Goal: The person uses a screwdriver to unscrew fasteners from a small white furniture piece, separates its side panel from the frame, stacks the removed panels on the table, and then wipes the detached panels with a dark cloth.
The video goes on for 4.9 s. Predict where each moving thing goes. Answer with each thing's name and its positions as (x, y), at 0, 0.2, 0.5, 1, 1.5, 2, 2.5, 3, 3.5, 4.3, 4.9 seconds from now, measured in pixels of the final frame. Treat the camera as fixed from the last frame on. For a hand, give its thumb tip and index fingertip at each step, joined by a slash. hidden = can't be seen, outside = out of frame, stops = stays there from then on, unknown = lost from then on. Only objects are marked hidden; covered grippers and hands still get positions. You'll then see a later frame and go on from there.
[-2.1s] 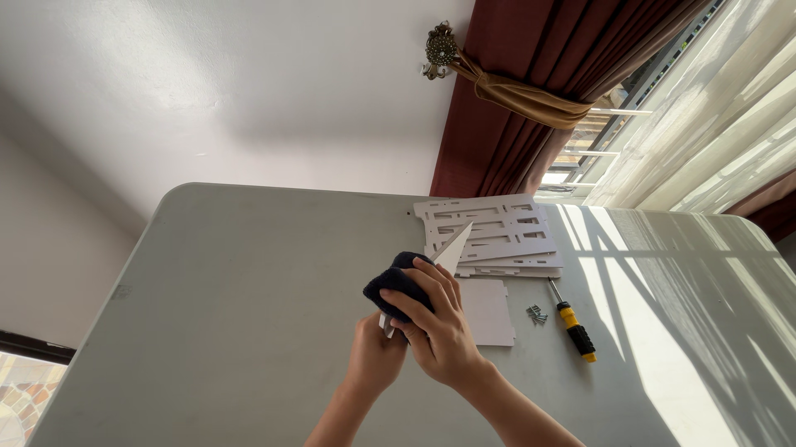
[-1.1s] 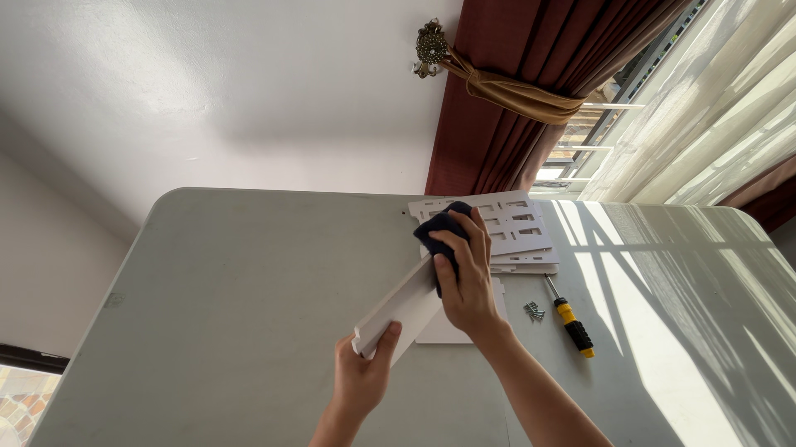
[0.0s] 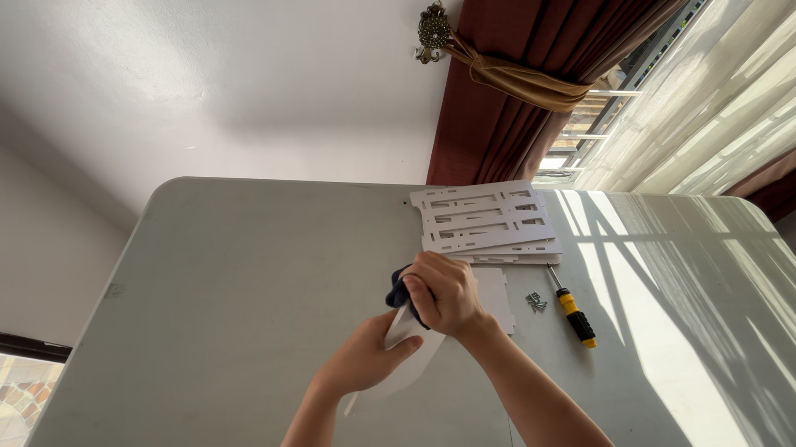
solid white tabbed panel: (400, 345) (400, 334) (399, 288) (417, 263) (391, 293) (386, 301) (393, 297) (411, 300) (398, 315) (407, 313) (421, 338)
dark navy cloth: (403, 293) (394, 276) (416, 261) (392, 287) (399, 262) (400, 274) (417, 278) (450, 253) (424, 261) (439, 241) (414, 276)
left hand: (412, 342)/(410, 331) (403, 309)/(407, 309) (399, 302)/(401, 286) (395, 311)/(399, 312) (393, 307)/(393, 286) (384, 311)/(381, 278) (389, 315)/(389, 279) (411, 322)/(408, 291) (394, 322)/(405, 327) (375, 323)/(381, 353) (399, 365)/(410, 339)
right hand: (409, 272)/(412, 285) (383, 303)/(382, 278) (417, 281)/(402, 257) (392, 313)/(377, 297) (413, 290)/(392, 267) (416, 303)/(392, 281) (429, 302)/(408, 286) (438, 259)/(439, 236) (416, 281)/(412, 263) (430, 265)/(430, 233) (423, 266)/(424, 282)

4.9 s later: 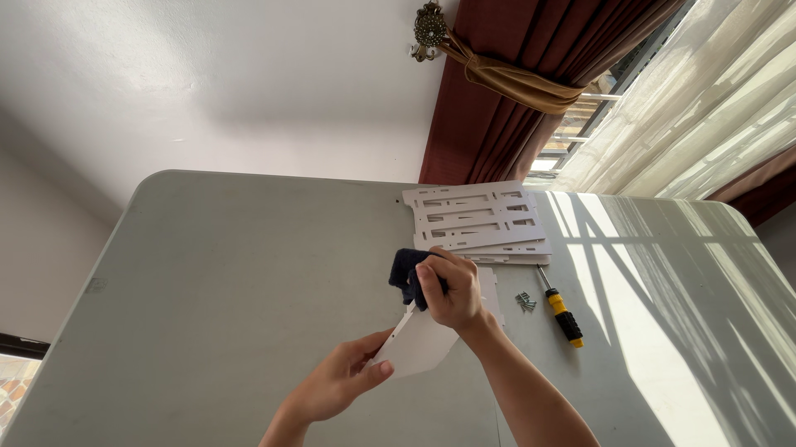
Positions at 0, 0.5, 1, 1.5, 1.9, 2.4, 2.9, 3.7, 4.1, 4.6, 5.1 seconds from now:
solid white tabbed panel: (417, 335) (383, 320) (413, 292) (400, 285) (392, 285) (399, 285) (392, 295) (409, 333) (388, 312) (381, 314) (397, 315)
dark navy cloth: (412, 273) (391, 285) (388, 281) (443, 239) (413, 260) (396, 292) (454, 230) (425, 263) (400, 273) (399, 278) (411, 258)
left hand: (395, 362)/(405, 336) (392, 320)/(391, 324) (386, 316)/(393, 318) (386, 312)/(389, 284) (377, 314)/(378, 286) (381, 318)/(385, 300) (361, 327)/(365, 299) (378, 349)/(394, 322) (403, 316)/(407, 311) (395, 307)/(399, 299) (381, 291)/(396, 304)
right hand: (421, 264)/(421, 279) (384, 324)/(377, 295) (385, 311)/(377, 301) (447, 252)/(434, 234) (418, 279)/(402, 263) (392, 319)/(381, 306) (446, 232)/(444, 216) (438, 238)/(434, 258) (389, 297)/(391, 274) (390, 308)/(388, 286) (402, 278)/(414, 248)

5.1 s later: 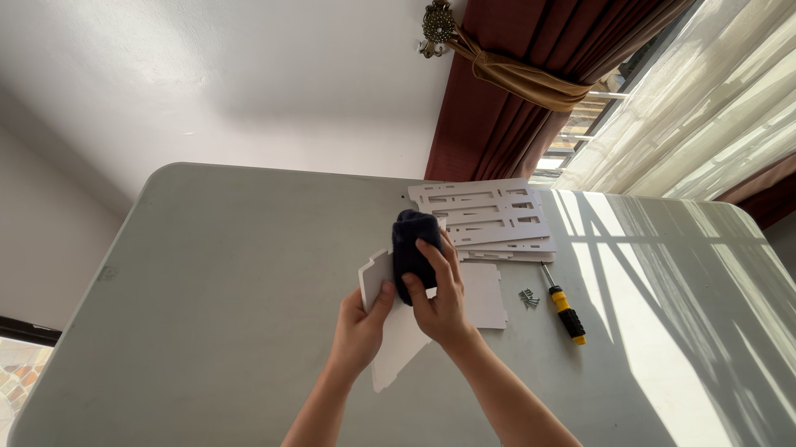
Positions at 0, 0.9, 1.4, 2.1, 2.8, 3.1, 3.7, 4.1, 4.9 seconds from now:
solid white tabbed panel: (400, 308) (385, 283) (385, 284) (385, 267) (426, 326) (423, 332) (423, 325) (422, 311) (401, 292)
dark navy cloth: (415, 251) (410, 267) (400, 277) (366, 316) (425, 251) (418, 280) (423, 263) (433, 253) (453, 229)
left hand: (385, 284)/(400, 297) (388, 295)/(389, 262) (382, 294)/(386, 265) (325, 274)/(365, 282) (391, 330)/(410, 328) (410, 342)/(418, 310) (418, 313)/(418, 308) (404, 309)/(414, 298) (361, 316)/(380, 305)
right hand: (406, 270)/(418, 241) (411, 273)/(409, 253) (407, 283)/(397, 266) (357, 348)/(356, 329) (420, 245)/(421, 248) (417, 261)/(422, 275) (418, 264)/(415, 260) (434, 246)/(427, 237) (438, 236)/(444, 212)

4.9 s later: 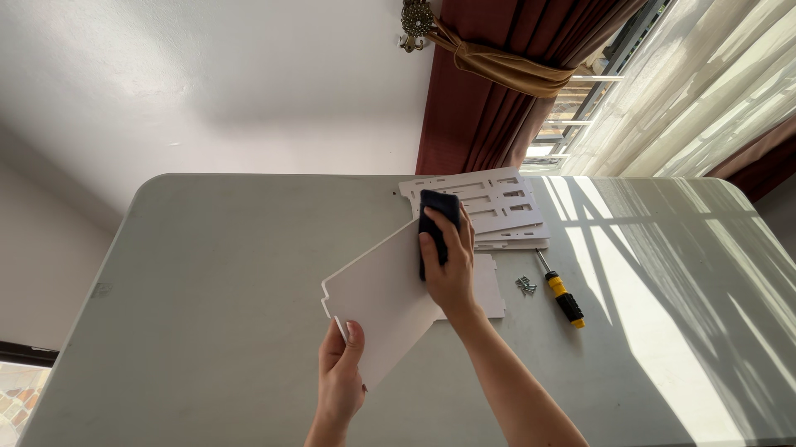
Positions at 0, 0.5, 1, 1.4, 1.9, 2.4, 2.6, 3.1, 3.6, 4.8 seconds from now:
solid white tabbed panel: (392, 292) (405, 274) (419, 280) (421, 242) (442, 258) (430, 254) (434, 253) (426, 256) (459, 271) (443, 271)
dark navy cloth: (438, 226) (363, 281) (462, 217) (416, 282) (488, 224) (473, 269) (510, 223) (456, 283) (434, 259) (537, 256)
left hand: (353, 319)/(372, 307) (351, 310)/(361, 283) (388, 302)/(397, 278) (382, 282)/(391, 259) (410, 289)/(415, 264) (386, 292)/(397, 271) (383, 291)/(396, 265) (388, 293)/(397, 270) (407, 290)/(424, 268) (365, 298)/(351, 280)
right hand: (423, 233)/(428, 210) (371, 314)/(365, 277) (456, 220)/(463, 190) (418, 309)/(408, 276) (480, 234)/(493, 199) (464, 283)/(471, 248) (502, 230)/(513, 198) (447, 302)/(452, 264) (428, 298)/(430, 246) (530, 260)/(529, 237)

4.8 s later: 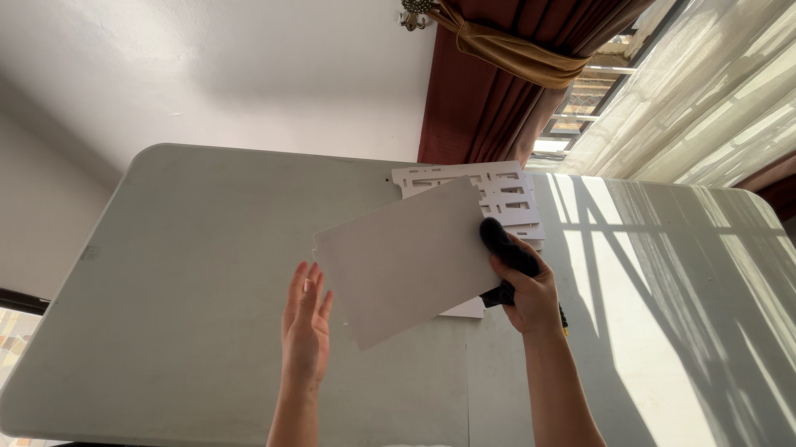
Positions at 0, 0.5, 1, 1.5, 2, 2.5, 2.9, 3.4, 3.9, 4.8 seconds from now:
solid white tabbed panel: (404, 261) (393, 263) (384, 244) (390, 252) (407, 254) (413, 263) (414, 268) (409, 273) (437, 304) (414, 279)
dark navy cloth: (504, 256) (500, 245) (386, 291) (442, 235) (384, 290) (395, 270) (386, 261) (372, 294) (385, 271) (452, 211)
left hand: (309, 281)/(307, 261) (345, 289)/(365, 277) (332, 264)/(377, 251) (339, 279)/(366, 259) (334, 282)/(378, 247) (355, 291)/(383, 252) (341, 291)/(371, 254) (328, 297)/(378, 269) (395, 312)/(392, 284) (364, 296)/(396, 291)
right hand: (495, 258)/(499, 234) (484, 251)/(500, 229) (375, 327)/(373, 292) (428, 240)/(441, 204) (380, 311)/(370, 276) (398, 277)/(386, 245) (383, 273)/(368, 247) (359, 315)/(348, 282) (367, 256)/(376, 250) (446, 218)/(443, 189)

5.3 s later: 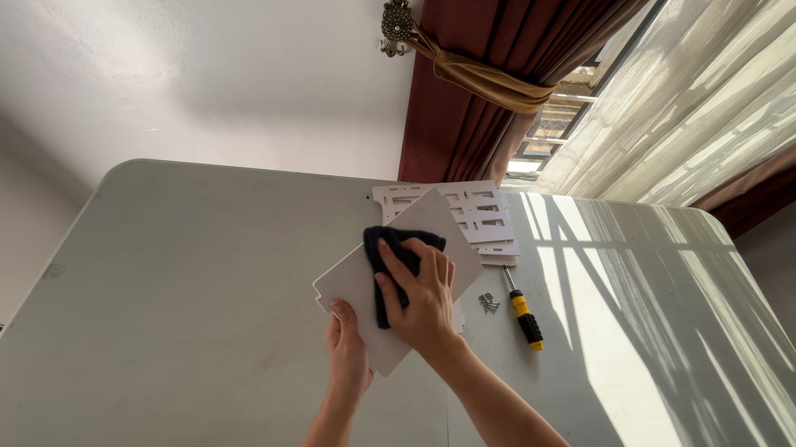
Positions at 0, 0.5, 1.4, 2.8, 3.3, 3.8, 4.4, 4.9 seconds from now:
solid white tabbed panel: (398, 279) (393, 262) (432, 308) (387, 289) (375, 281) (410, 318) (402, 304) (384, 269)
dark navy cloth: (398, 263) (379, 287) (462, 218) (387, 292) (370, 318) (423, 243) (422, 239) (385, 286)
left hand: (335, 305)/(369, 293) (332, 290)/(369, 278) (367, 337)/(406, 313) (341, 270)/(383, 256) (320, 280)/(371, 268) (376, 299)/(404, 282) (366, 291)/(387, 275) (335, 276)/(379, 260)
right hand: (381, 277)/(384, 246) (369, 296)/(367, 268) (464, 196)/(458, 214) (378, 299)/(385, 255) (359, 338)/(355, 297) (413, 247)/(414, 215) (414, 249)/(422, 219) (372, 311)/(368, 278)

